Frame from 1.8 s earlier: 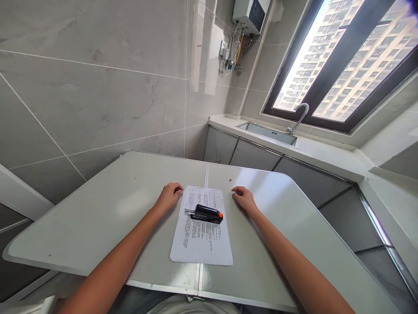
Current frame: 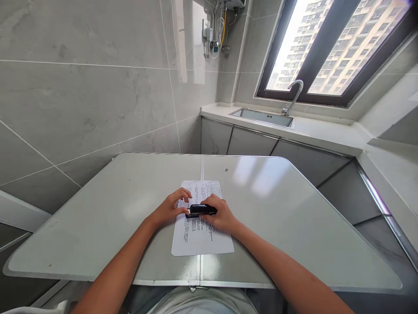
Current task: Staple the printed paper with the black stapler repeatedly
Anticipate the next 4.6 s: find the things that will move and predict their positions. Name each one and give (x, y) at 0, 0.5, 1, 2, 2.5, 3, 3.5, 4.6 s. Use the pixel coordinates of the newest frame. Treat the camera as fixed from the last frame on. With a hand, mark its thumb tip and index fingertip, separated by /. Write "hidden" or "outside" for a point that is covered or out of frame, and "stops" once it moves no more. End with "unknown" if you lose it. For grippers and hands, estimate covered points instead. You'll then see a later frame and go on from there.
black stapler with orange button: (202, 210) (226, 187) (234, 197) (224, 198) (223, 198) (223, 199) (224, 201) (221, 201)
left hand: (189, 210)/(187, 205) (193, 204)/(195, 199) (197, 212)/(201, 202) (211, 227)/(216, 207) unknown
right hand: (202, 215)/(201, 208) (222, 191)/(224, 185) (231, 203)/(230, 197) (221, 199)/(214, 189) (220, 200)/(212, 191) (219, 200)/(213, 192) (220, 199)/(214, 192) (219, 199)/(209, 194)

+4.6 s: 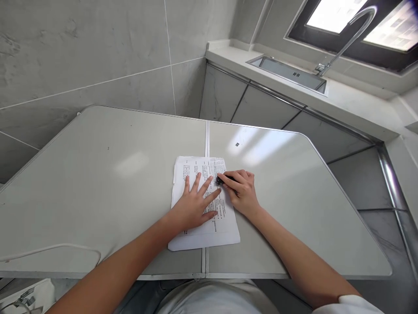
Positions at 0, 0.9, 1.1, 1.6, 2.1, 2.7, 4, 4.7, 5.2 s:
black stapler with orange button: (226, 181) (224, 180) (226, 178) (229, 181) (230, 183) (230, 183) (240, 175) (250, 167) (190, 183)
left hand: (217, 212)/(221, 191) (216, 212)/(220, 190) (215, 211)/(220, 190) (215, 210)/(221, 190) (217, 211)/(219, 187) (218, 210)/(220, 187) (216, 210)/(221, 188) (217, 209)/(218, 184) (157, 156)/(151, 172)
right hand: (228, 183)/(216, 176) (226, 184)/(214, 180) (229, 183)/(217, 175) (231, 183)/(220, 175) (230, 183)/(219, 175) (232, 183)/(220, 173) (243, 175)/(234, 164) (254, 174)/(253, 171) (197, 192)/(193, 186)

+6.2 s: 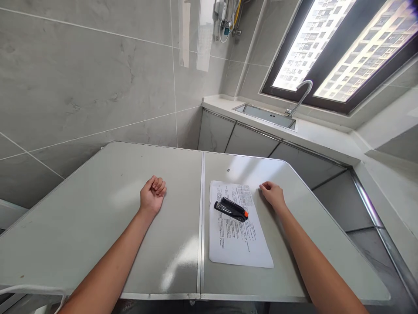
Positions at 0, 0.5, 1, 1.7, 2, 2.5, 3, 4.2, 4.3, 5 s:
printed white paper: (236, 224) (236, 224) (236, 226) (190, 230) (164, 227) stops
small strip of staples: (228, 170) (228, 170) (228, 170) (228, 170) (228, 170) (228, 171) (189, 162) (173, 168) stops
left hand: (158, 177)/(153, 188) (159, 178)/(153, 188) (159, 179)/(153, 188) (163, 176)/(153, 184) (150, 168)/(144, 178) (153, 171)/(142, 182) (153, 171)/(141, 182) (159, 173)/(149, 184) (158, 172)/(150, 183) (166, 178)/(168, 177)
right hand: (260, 184)/(261, 188) (260, 187)/(260, 188) (235, 189)/(230, 184) (179, 202)/(174, 193) (158, 199)/(155, 189) (227, 171)/(227, 167) (191, 165)/(189, 159) (228, 181)/(227, 181) (229, 181)/(227, 182) (225, 183)/(225, 183)

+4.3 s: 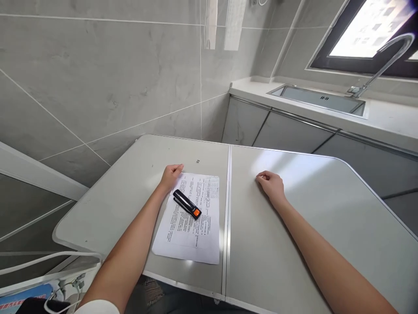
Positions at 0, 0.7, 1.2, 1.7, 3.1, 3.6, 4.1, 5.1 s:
black stapler with orange button: (187, 204) (187, 204) (187, 204) (187, 204) (187, 204) (223, 203) (226, 191) (226, 189)
printed white paper: (191, 217) (191, 217) (191, 216) (191, 215) (230, 218) stops
left hand: (184, 164)/(177, 174) (191, 170)/(193, 169) (192, 172)/(193, 175) (191, 170)/(191, 174) (196, 177)/(198, 179) (210, 199)/(210, 190) (214, 204)/(213, 190) (212, 196)/(209, 192)
right hand: (260, 178)/(257, 178) (256, 180)/(255, 180) (255, 180)/(254, 180) (256, 180)/(255, 180) (245, 204)/(241, 206) (228, 209)/(231, 195) (233, 195)/(229, 188) (247, 185)/(245, 197)

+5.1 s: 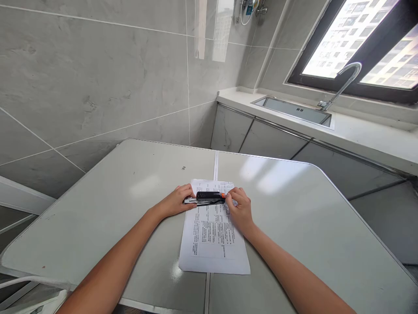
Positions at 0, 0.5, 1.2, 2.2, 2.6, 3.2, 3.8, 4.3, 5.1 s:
left hand: (196, 206)/(193, 203) (199, 205)/(195, 193) (185, 187)/(186, 184) (204, 219)/(212, 204) (179, 180)/(177, 183) (179, 172)/(185, 170) (185, 186)/(182, 186) (192, 189)/(195, 187) (198, 195)/(200, 194)
right hand: (230, 194)/(228, 206) (213, 204)/(212, 197) (220, 205)/(213, 199) (206, 220)/(193, 218) (243, 187)/(239, 187) (250, 184)/(247, 185) (240, 189)/(236, 187) (232, 192)/(228, 193) (231, 192)/(227, 192)

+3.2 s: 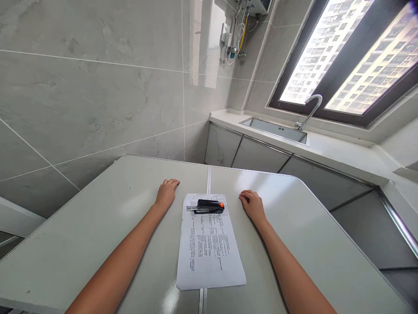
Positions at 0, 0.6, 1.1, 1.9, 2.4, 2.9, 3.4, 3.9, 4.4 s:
black stapler with orange button: (209, 207) (209, 207) (209, 206) (209, 205) (209, 206) (209, 207) (202, 218) (247, 206) (234, 216)
left hand: (174, 186)/(181, 184) (180, 199)/(178, 199) (188, 201)/(190, 199) (193, 208)/(194, 207) (193, 209)/(195, 207) (187, 211)/(190, 213) (192, 215)/(190, 214) (204, 236)/(211, 220) (202, 234)/(216, 223)
right hand: (241, 196)/(239, 197) (232, 201)/(228, 199) (224, 203)/(221, 205) (223, 203)/(219, 204) (213, 209)/(211, 200) (215, 210)/(211, 204) (206, 221)/(203, 212) (249, 207)/(248, 201) (235, 221)/(227, 208)

